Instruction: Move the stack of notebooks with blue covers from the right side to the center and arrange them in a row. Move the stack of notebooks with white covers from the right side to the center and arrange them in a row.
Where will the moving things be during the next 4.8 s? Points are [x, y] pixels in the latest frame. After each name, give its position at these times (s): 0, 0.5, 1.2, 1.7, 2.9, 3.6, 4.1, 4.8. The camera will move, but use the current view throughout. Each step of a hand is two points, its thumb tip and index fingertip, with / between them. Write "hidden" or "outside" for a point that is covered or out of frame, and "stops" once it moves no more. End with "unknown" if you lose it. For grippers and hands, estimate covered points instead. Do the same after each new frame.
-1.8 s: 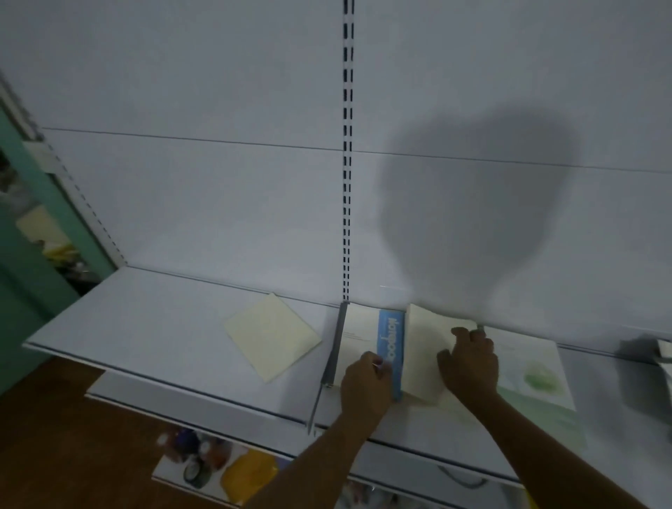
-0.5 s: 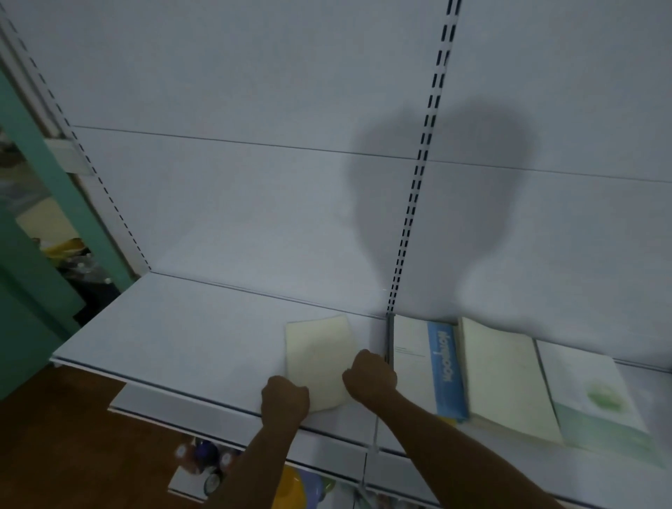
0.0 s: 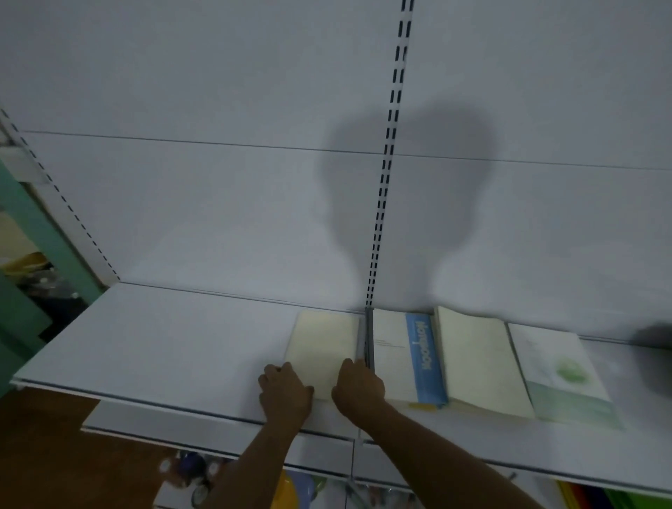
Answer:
white notebook with yellow stripe: hidden outside outside outside outside [428, 331] [398, 351] [407, 357]
left hand: [312, 383]/[290, 371] [352, 365]/[336, 349] [621, 383]/[589, 360] outside outside/[664, 391] [413, 357]/[404, 347] [385, 372]/[368, 364] [392, 371]/[370, 363]
right hand: [340, 382]/[344, 371] [370, 354]/[374, 346] outside outside outside [466, 316]/[470, 311] [436, 336]/[430, 331] [445, 355]/[435, 342]

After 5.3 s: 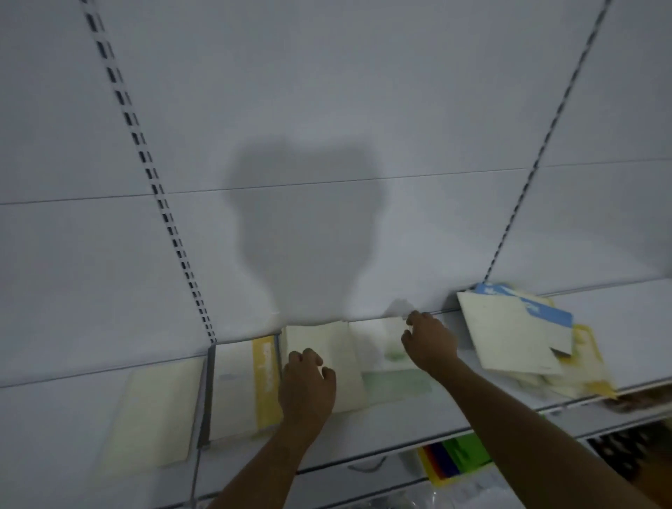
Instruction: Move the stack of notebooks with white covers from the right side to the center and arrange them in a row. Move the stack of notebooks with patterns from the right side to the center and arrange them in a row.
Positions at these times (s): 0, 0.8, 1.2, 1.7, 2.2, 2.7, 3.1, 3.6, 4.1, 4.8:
speckled cream notebook: [508, 334] [511, 334] [422, 309] [222, 355] [154, 406] [165, 408] [161, 399] stops
white notebook with blue stripe: [548, 323] [548, 323] [548, 323] [548, 323] [548, 323] [548, 323] [548, 323] [517, 315] [519, 319] [510, 331]
left hand: [325, 364]/[319, 360] [496, 361]/[489, 359] [403, 348]/[401, 342] [184, 407]/[181, 400] [97, 459]/[96, 452] [114, 453]/[89, 455] [281, 354]/[276, 354] [434, 351]/[429, 348] [510, 354]/[506, 355] [525, 351]/[513, 355]
right hand: [407, 329]/[409, 321] [537, 333]/[552, 338] [447, 307]/[458, 307] [247, 343]/[259, 340] [165, 411]/[172, 412] [176, 399]/[187, 386] [329, 326]/[330, 321] [527, 326]/[536, 316] [515, 331]/[529, 333] [540, 336]/[554, 334]

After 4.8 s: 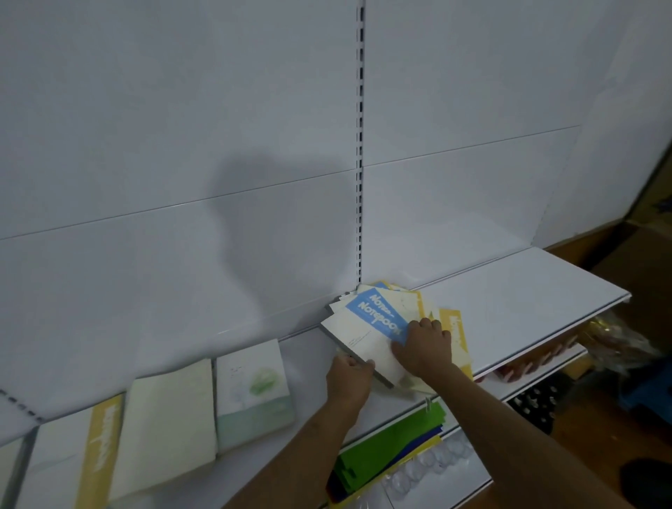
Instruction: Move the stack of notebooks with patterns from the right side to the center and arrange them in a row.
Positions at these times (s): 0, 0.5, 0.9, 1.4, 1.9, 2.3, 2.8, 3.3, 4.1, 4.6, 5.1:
white notebook with blue stripe: [370, 336] [360, 360] [222, 377] [74, 461] [77, 468] [53, 471] [53, 471] [53, 471] [53, 471] hidden hidden
white notebook with blue stripe: [376, 299] [376, 299] [376, 299] [376, 299] [376, 299] [376, 299] [374, 336] [375, 334] [105, 412] [69, 466] [50, 477]
left hand: [373, 359]/[365, 365] [333, 384]/[325, 379] [170, 414]/[162, 411] outside [17, 508]/outside [97, 433]/[81, 422] [330, 372]/[320, 368] [354, 377]/[353, 372] [42, 497]/[40, 486] outside outside
right hand: [393, 337]/[411, 331] [375, 326]/[382, 340] [232, 349]/[240, 342] [80, 431]/[90, 425] [74, 439]/[95, 429] [133, 380]/[143, 369] [364, 321]/[378, 314] [392, 318]/[404, 323] [115, 396]/[131, 379] [70, 449]/[97, 430] [81, 432]/[98, 418]

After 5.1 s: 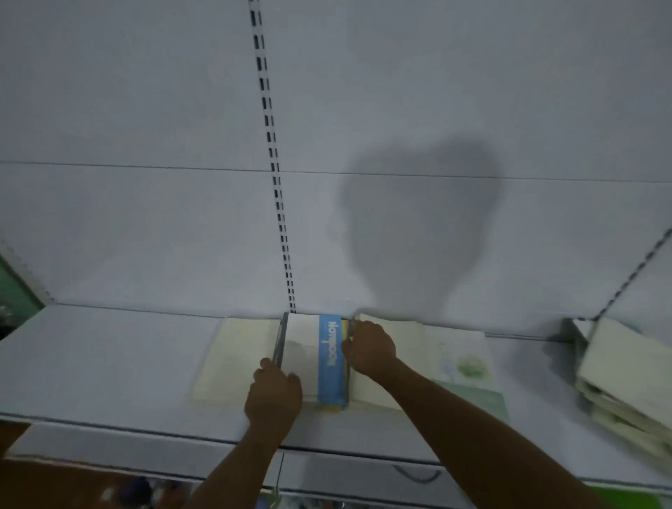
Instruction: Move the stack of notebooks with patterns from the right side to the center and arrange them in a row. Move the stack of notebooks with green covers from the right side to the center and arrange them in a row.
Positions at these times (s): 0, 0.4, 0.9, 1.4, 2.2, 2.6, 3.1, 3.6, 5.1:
speckled cream notebook: [630, 373] [630, 373] [632, 372] [632, 374] [500, 353] [397, 350] [290, 342] [244, 361] [239, 346]
left hand: [290, 371]/[271, 366] [457, 360]/[447, 356] [606, 390]/[584, 372] [609, 377]/[588, 371] [467, 382]/[464, 373] [368, 385]/[361, 378] [243, 382]/[237, 379] [188, 389]/[184, 387] [630, 398]/[604, 384]
right hand: [346, 337]/[352, 332] [514, 333]/[516, 334] outside [671, 395]/outside [553, 344]/[561, 344] [430, 341]/[437, 330] [310, 327]/[319, 318] [250, 342]/[265, 330] outside

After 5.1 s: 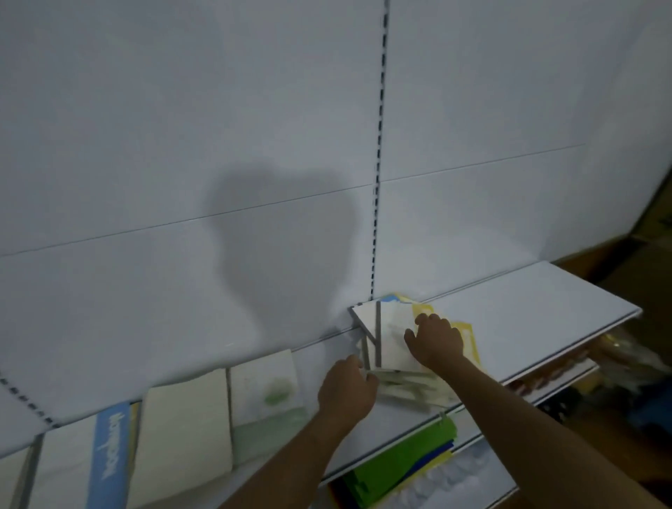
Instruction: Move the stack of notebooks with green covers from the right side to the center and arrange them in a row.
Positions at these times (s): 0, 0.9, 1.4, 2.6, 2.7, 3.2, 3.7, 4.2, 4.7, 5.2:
white notebook with yellow stripe: [407, 336] [395, 329] [209, 381] [83, 471] [83, 471] [83, 471] [83, 471] [83, 471] [83, 471] hidden
white notebook with blue stripe: [364, 317] [364, 317] [364, 317] [364, 317] [364, 317] [391, 327] [398, 337] [386, 363] [158, 407] [41, 489]
left hand: [371, 371]/[360, 363] [375, 365]/[366, 358] [177, 441]/[158, 420] [121, 444]/[106, 437] [177, 409]/[168, 401] [357, 370]/[351, 363] [383, 366]/[369, 367] [368, 390]/[358, 378] [129, 447]/[122, 430] outside
right hand: [407, 327]/[419, 321] [406, 337]/[428, 312] [225, 372]/[238, 349] [186, 377]/[190, 367] [236, 353]/[239, 347] [405, 323]/[420, 320] [403, 339]/[428, 329] [410, 349]/[426, 353] [202, 378]/[215, 367] [78, 467]/[105, 450]

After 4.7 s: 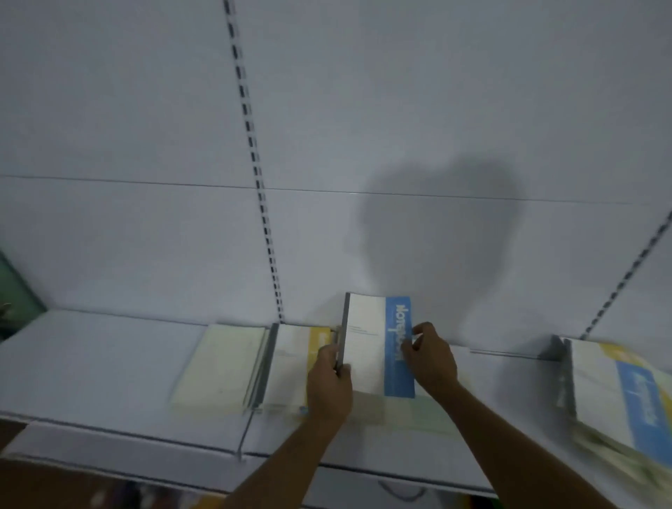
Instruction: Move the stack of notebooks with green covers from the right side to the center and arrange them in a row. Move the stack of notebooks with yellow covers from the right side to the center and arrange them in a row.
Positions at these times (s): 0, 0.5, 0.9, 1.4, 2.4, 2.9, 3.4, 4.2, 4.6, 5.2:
white notebook with blue stripe: [377, 345] [287, 363] [290, 369] [290, 369] [290, 369] [290, 369] hidden hidden hidden hidden
white notebook with blue stripe: [622, 399] [622, 399] [622, 399] [622, 399] [569, 398] [378, 340] [294, 366] [286, 366] stops
white notebook with yellow stripe: hidden hidden hidden hidden [623, 389] [623, 389] [623, 389] [623, 389] [597, 381] [586, 396]
left hand: [346, 365]/[342, 350] [257, 379]/[254, 373] [273, 383]/[256, 368] [417, 371]/[414, 364] [554, 431]/[551, 429] [346, 381]/[343, 373] [253, 392]/[246, 387] [345, 362]/[339, 358] [516, 390]/[510, 386] [603, 421]/[588, 417]
right hand: [403, 338]/[413, 334] [301, 360]/[315, 358] [303, 367]/[312, 365] [476, 351]/[480, 349] [625, 399]/[637, 413] [403, 336]/[416, 328] [306, 355]/[320, 352] [398, 344]/[401, 338] [597, 381]/[603, 379] [642, 410]/[671, 414]

